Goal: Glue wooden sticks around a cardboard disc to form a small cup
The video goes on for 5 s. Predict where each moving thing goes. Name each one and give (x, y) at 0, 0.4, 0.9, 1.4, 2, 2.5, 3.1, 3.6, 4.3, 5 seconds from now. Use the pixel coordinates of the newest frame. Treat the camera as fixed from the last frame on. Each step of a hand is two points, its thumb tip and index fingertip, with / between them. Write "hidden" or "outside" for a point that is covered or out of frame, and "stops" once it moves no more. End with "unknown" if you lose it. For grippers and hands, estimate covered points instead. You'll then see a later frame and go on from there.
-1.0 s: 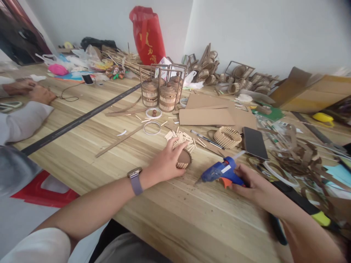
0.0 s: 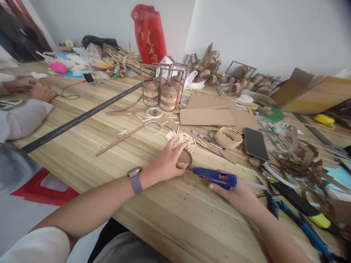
blue hot glue gun: (217, 178) (215, 178) (215, 177) (215, 177) (215, 177) (214, 177) (220, 173) (225, 183) (205, 187) (205, 187)
right hand: (208, 182)/(209, 183) (206, 183)/(208, 182) (205, 183)/(208, 181) (205, 183)/(210, 184) (205, 183)/(208, 182) (205, 183)/(208, 181) (209, 177)/(211, 177) (222, 182)/(229, 193) (197, 151)/(193, 155) (203, 152)/(198, 151)

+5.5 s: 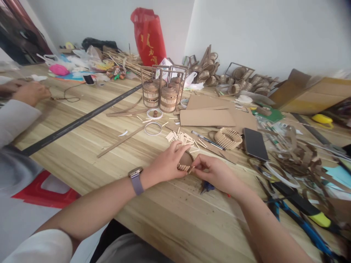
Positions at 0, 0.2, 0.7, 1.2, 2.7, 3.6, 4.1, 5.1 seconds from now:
blue hot glue gun: (208, 186) (208, 186) (208, 186) (208, 186) (208, 186) (208, 186) (214, 165) (245, 185)
round cardboard cup with stick sides: (185, 161) (185, 162) (185, 162) (184, 162) (186, 163) (151, 166) (164, 166) (171, 173)
pile of short wooden sticks: (183, 138) (183, 138) (183, 138) (183, 138) (183, 138) (182, 149) (192, 150) (192, 150)
left hand: (185, 172)/(192, 145) (185, 172)/(192, 145) (185, 172)/(191, 145) (184, 172)/(191, 146) (187, 172)/(192, 146) (145, 180)/(158, 149) (155, 180)/(176, 156) (166, 186)/(178, 156)
right hand: (193, 169)/(194, 171) (191, 169)/(193, 171) (191, 169)/(192, 172) (191, 168)/(192, 171) (190, 171)/(189, 171) (179, 161)/(172, 143) (224, 166)/(219, 168) (224, 193)/(224, 193)

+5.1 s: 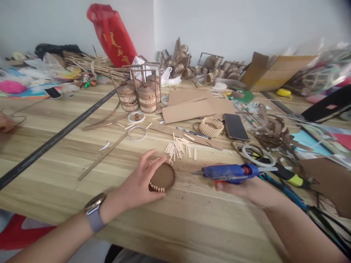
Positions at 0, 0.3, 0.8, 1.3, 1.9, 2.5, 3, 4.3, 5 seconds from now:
blue hot glue gun: (229, 173) (213, 174) (205, 172) (211, 158) (208, 174) (197, 172) (195, 178) (196, 181) (189, 180)
round cardboard cup with stick sides: (162, 176) (163, 167) (163, 163) (162, 160) (162, 161) (159, 164) (160, 161) stops
left hand: (161, 190)/(165, 158) (164, 183)/(168, 150) (166, 181)/(164, 143) (163, 173)/(161, 142) (164, 178)/(164, 142) (163, 182)/(163, 144) (162, 177)/(164, 142) stops
right hand: (214, 183)/(215, 182) (200, 180)/(202, 181) (209, 187)/(201, 181) (216, 181)/(207, 169) (203, 181)/(211, 192) (190, 181)/(191, 177) (188, 185)/(192, 185) (188, 188)/(190, 187) (185, 185)/(189, 187)

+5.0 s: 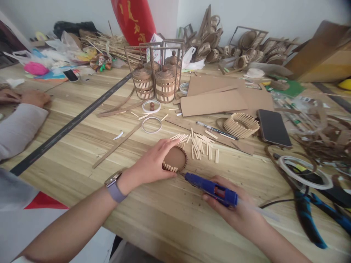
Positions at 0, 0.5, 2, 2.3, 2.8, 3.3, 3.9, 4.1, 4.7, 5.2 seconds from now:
blue hot glue gun: (214, 190) (210, 189) (208, 190) (208, 190) (216, 183) (209, 194) (202, 206) stops
short wooden stick: hidden hidden hidden hidden hidden hidden (209, 152) (208, 153) (183, 173) (180, 171)
right hand: (205, 193)/(209, 195) (203, 191)/(208, 194) (202, 191)/(208, 193) (202, 191)/(208, 194) (209, 185)/(213, 184) unknown

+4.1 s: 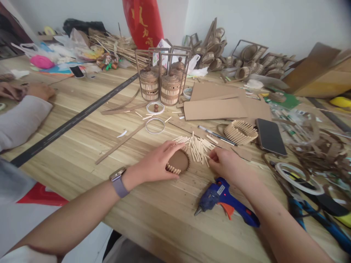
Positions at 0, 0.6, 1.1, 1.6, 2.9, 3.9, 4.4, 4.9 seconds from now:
blue hot glue gun: (223, 198) (223, 198) (223, 198) (223, 198) (223, 198) hidden (226, 193) (226, 191)
short wooden stick: (208, 157) (185, 174) (181, 172) (181, 172) (181, 172) hidden hidden hidden
right hand: (212, 160)/(210, 161) (189, 174)/(187, 177) (187, 172)/(185, 177) stops

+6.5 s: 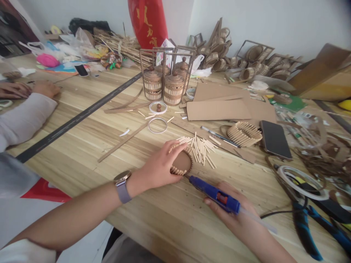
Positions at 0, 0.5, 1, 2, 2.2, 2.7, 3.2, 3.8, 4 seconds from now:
blue hot glue gun: (216, 194) (226, 188) (219, 191) (204, 197) stops
short wooden stick: hidden hidden hidden (200, 166) (190, 176) (186, 174) stops
right hand: (207, 196)/(216, 206) (213, 190)/(218, 194) unknown

